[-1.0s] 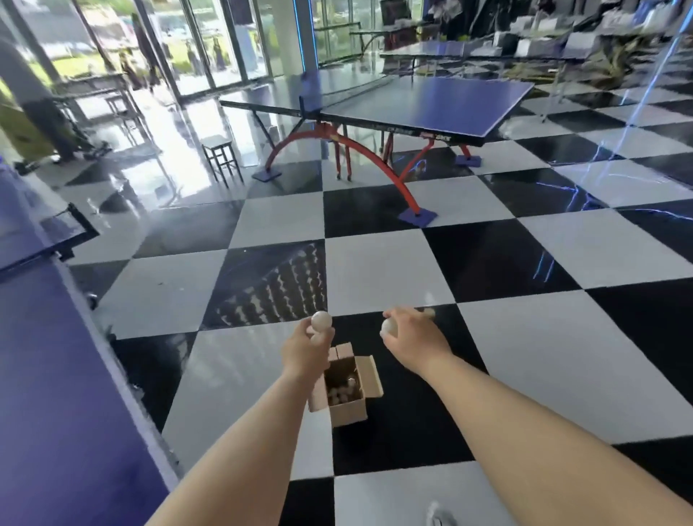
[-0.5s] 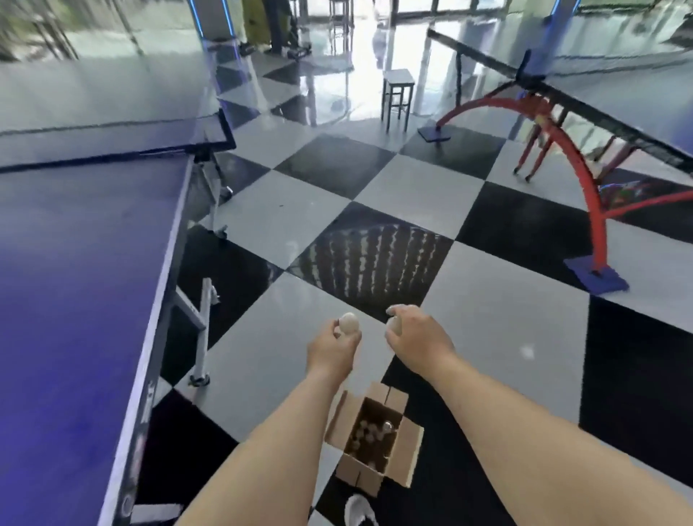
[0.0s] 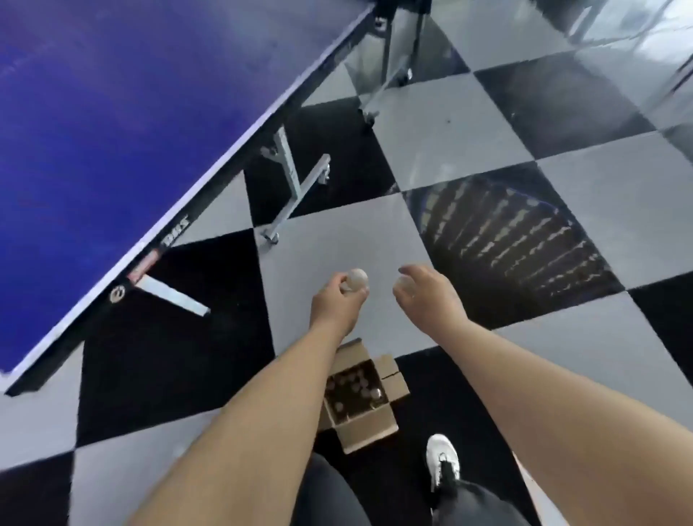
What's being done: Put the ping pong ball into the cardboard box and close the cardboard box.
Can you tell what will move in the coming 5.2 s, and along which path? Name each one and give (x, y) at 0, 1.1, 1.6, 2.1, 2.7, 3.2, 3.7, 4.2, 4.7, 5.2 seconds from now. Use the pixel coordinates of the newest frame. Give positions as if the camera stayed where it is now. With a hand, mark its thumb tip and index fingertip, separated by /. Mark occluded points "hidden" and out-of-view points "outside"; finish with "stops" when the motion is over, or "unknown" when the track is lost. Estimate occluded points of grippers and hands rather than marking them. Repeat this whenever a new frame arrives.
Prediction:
left hand: (367, 288)/(357, 282) (328, 389)/(322, 386) (306, 399)/(308, 402) (317, 387)/(326, 398) (314, 377)/(304, 367) (312, 377)/(315, 368) (334, 400)/(321, 386) (331, 400)/(324, 391) (332, 401)/(324, 393) (338, 415)/(322, 412)
right hand: (402, 286)/(403, 271) (372, 370)/(372, 361) (391, 360)/(394, 359) (365, 366)/(366, 380) (363, 352)/(369, 343) (370, 345)/(365, 350) (374, 380)/(371, 371) (379, 379)/(376, 372) (387, 385)/(380, 382) (381, 393)/(386, 388)

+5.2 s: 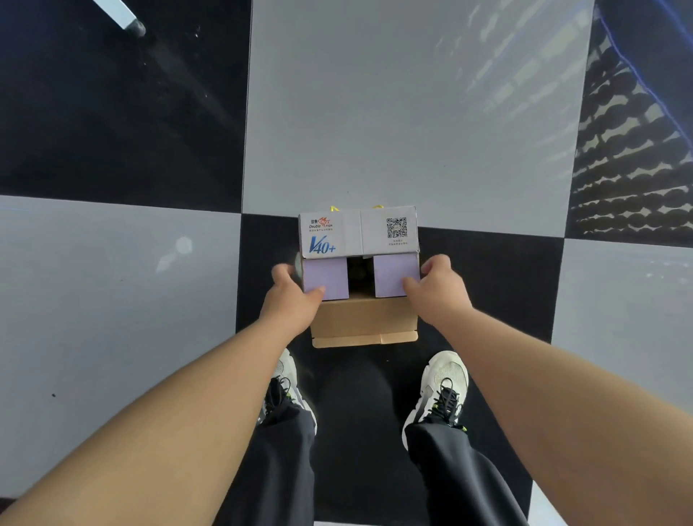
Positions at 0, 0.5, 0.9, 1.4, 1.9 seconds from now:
cardboard box: (361, 275) (361, 253) (362, 262) stops
left hand: (319, 287)/(292, 270) (318, 276)/(307, 283) (313, 267)/(309, 253) (320, 273)/(304, 268) (316, 266)/(308, 266)
right hand: (410, 278)/(424, 273) (414, 269)/(422, 281) (421, 274)/(423, 273) (414, 269)/(417, 275) (413, 262)/(418, 268)

